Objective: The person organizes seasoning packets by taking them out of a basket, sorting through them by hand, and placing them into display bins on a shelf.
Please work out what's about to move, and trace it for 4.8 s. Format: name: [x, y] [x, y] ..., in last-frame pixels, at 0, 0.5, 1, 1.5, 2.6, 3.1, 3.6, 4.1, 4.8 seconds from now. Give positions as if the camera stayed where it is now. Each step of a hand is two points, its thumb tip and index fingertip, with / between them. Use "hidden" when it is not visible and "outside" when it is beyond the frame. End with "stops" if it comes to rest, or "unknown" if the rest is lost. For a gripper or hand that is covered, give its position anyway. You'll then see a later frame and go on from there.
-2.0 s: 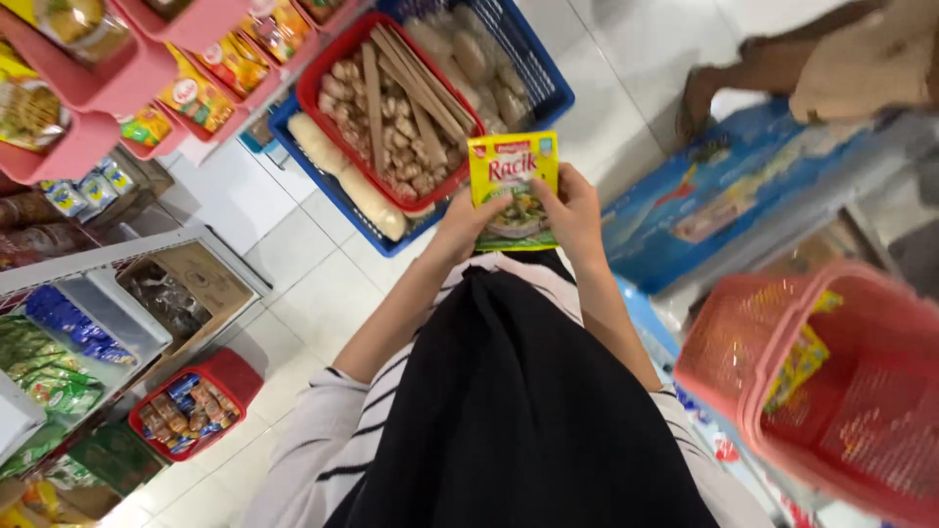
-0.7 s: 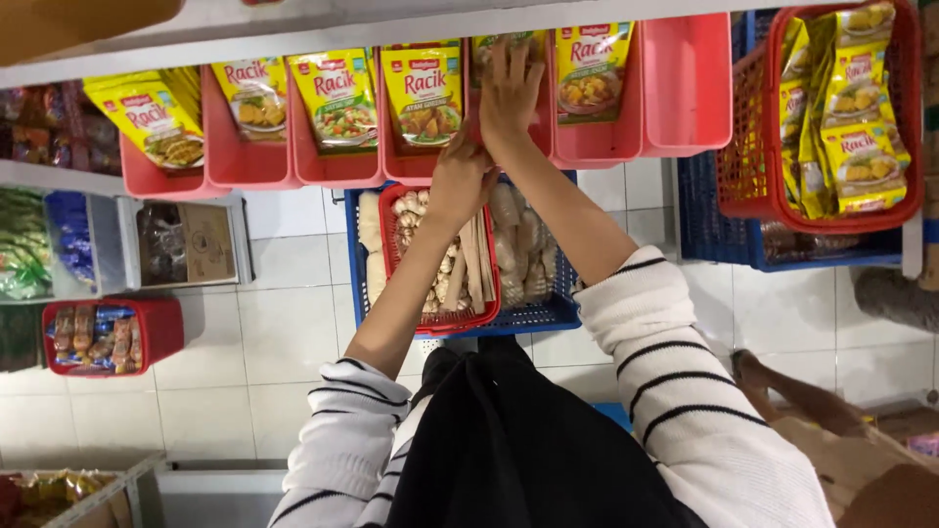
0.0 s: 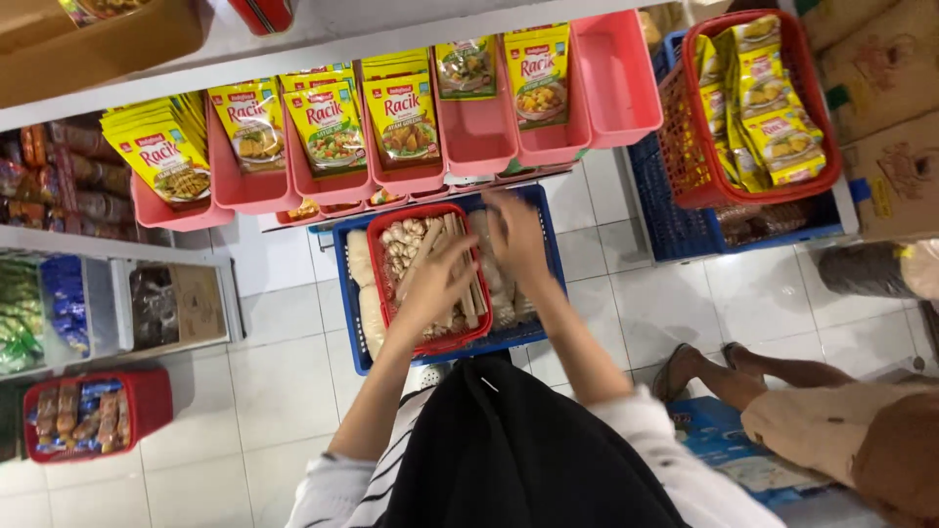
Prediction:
yellow-green Racik seasoning packet: hidden hidden outside outside outside [627, 508] [538, 431] [565, 327] [486, 129]
left hand: [474, 268]/[473, 241] [485, 434]/[501, 413] outside outside outside [590, 498]/[609, 483] [516, 434]/[542, 431] [535, 362]/[527, 334] [490, 225]/[489, 217]
right hand: [492, 217]/[488, 198] [499, 448]/[503, 433] outside outside outside outside [545, 461]/[566, 430] [587, 369]/[588, 362] [514, 141]/[506, 136]

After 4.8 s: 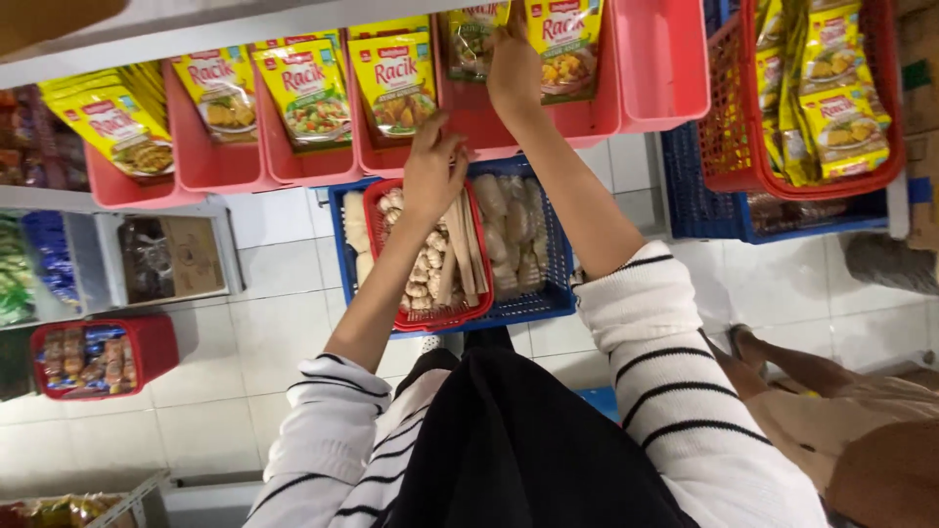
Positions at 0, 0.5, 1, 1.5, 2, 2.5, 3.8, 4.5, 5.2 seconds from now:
yellow-green Racik seasoning packet: hidden hidden hidden hidden outside outside outside outside [535, 355]
left hand: [462, 151]/[461, 140] [460, 184]/[469, 153] [421, 344]/[432, 323] [456, 456]/[475, 444] outside outside outside [526, 454]/[553, 447] [508, 340]/[522, 330]
right hand: [504, 51]/[496, 43] [472, 102]/[475, 57] [455, 342]/[457, 320] [513, 521]/[522, 502] outside outside outside [507, 497]/[548, 459] [551, 363]/[562, 335]

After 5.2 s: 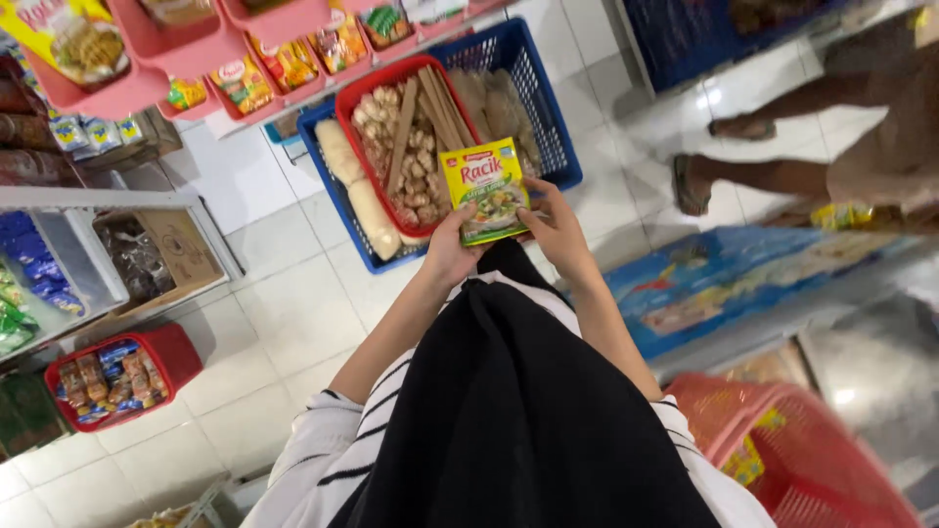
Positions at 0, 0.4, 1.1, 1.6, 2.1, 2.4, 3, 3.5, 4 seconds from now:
yellow-green Racik seasoning packet: [486, 191] outside outside outside outside outside outside hidden hidden
left hand: [471, 210]/[486, 197] outside outside outside outside outside [447, 227]/[457, 201] [585, 349]/[608, 337] [698, 485]/[711, 472]
right hand: [520, 212]/[524, 180] outside outside outside outside [556, 126]/[556, 110] [615, 323]/[628, 316] [731, 501]/[744, 498] [669, 486]/[674, 464]

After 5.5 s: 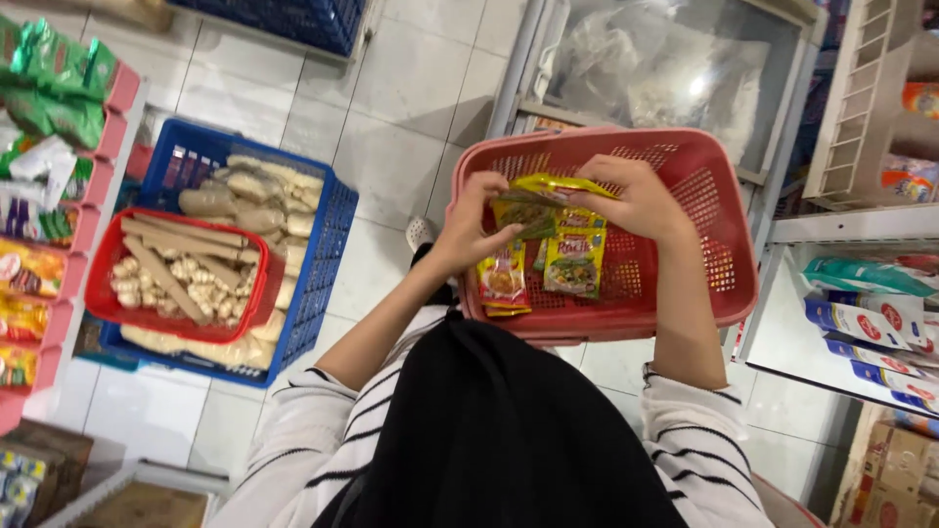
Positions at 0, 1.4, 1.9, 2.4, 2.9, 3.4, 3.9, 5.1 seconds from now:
yellow-green Racik seasoning packet: [546, 204] [162, 60] [79, 57] outside outside outside outside hidden
left hand: [518, 228]/[509, 179] [49, 99]/[91, 72] outside/[10, 58] outside outside outside outside outside
right hand: [577, 201]/[573, 184] outside outside outside outside outside outside outside

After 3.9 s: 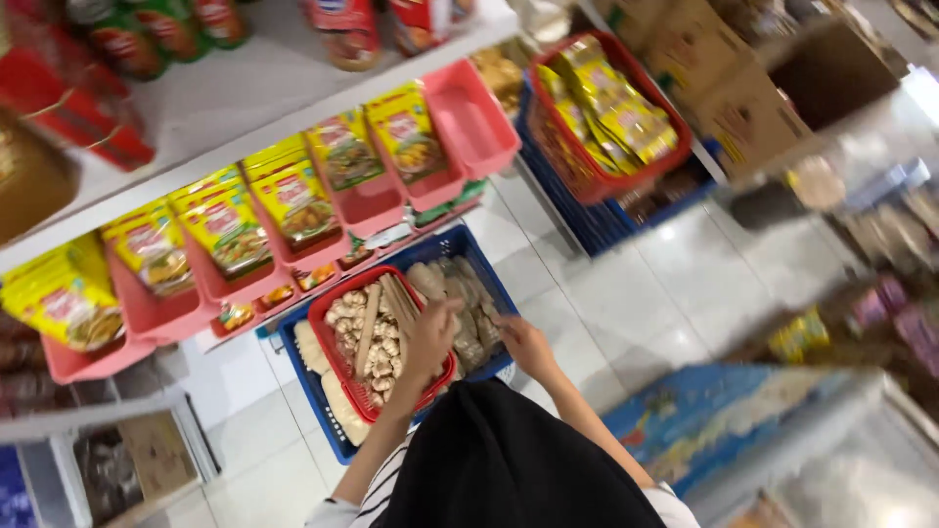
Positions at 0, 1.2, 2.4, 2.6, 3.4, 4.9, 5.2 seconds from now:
yellow-green Racik seasoning packet: outside outside [708, 527] [751, 521] outside [414, 138] [404, 137]
left hand: [453, 313]/[460, 302] outside [713, 502]/[718, 495] [775, 513]/[781, 491] outside [407, 176]/[389, 145] [418, 184]/[409, 156]
right hand: [505, 336]/[499, 321] outside outside/[740, 518] [771, 514]/[758, 496] outside [433, 151]/[431, 151] [417, 153]/[405, 138]

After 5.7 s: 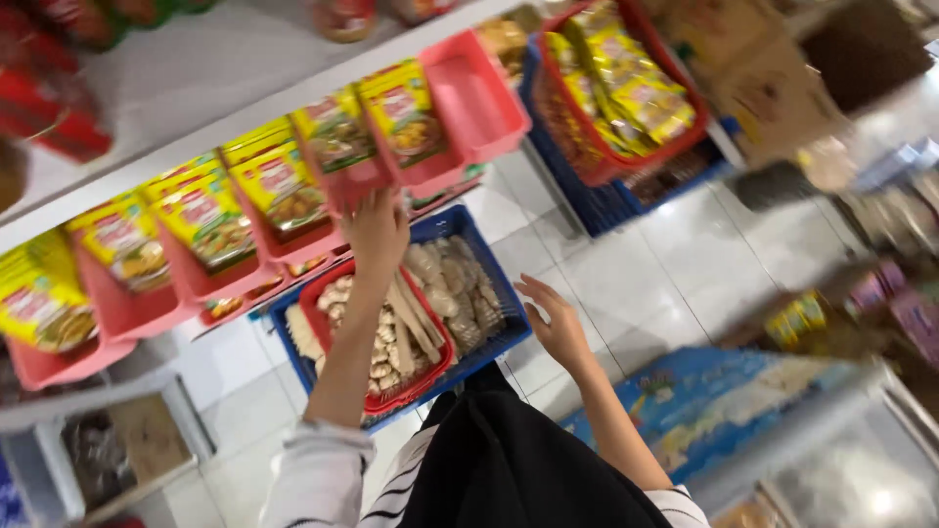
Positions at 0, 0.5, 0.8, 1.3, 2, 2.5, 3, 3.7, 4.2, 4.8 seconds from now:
yellow-green Racik seasoning packet: outside outside outside outside outside outside [692, 462] [514, 335] [400, 164] [388, 128]
left hand: [400, 213]/[396, 191] [612, 489]/[624, 472] outside outside outside outside [633, 433]/[652, 421] [490, 332]/[500, 317] [401, 197]/[394, 164] [411, 172]/[407, 151]
right hand: [527, 306]/[515, 282] [685, 522]/[689, 503] outside outside outside outside outside/[809, 502] [564, 354]/[568, 314] [440, 184]/[425, 170] [421, 156]/[405, 140]

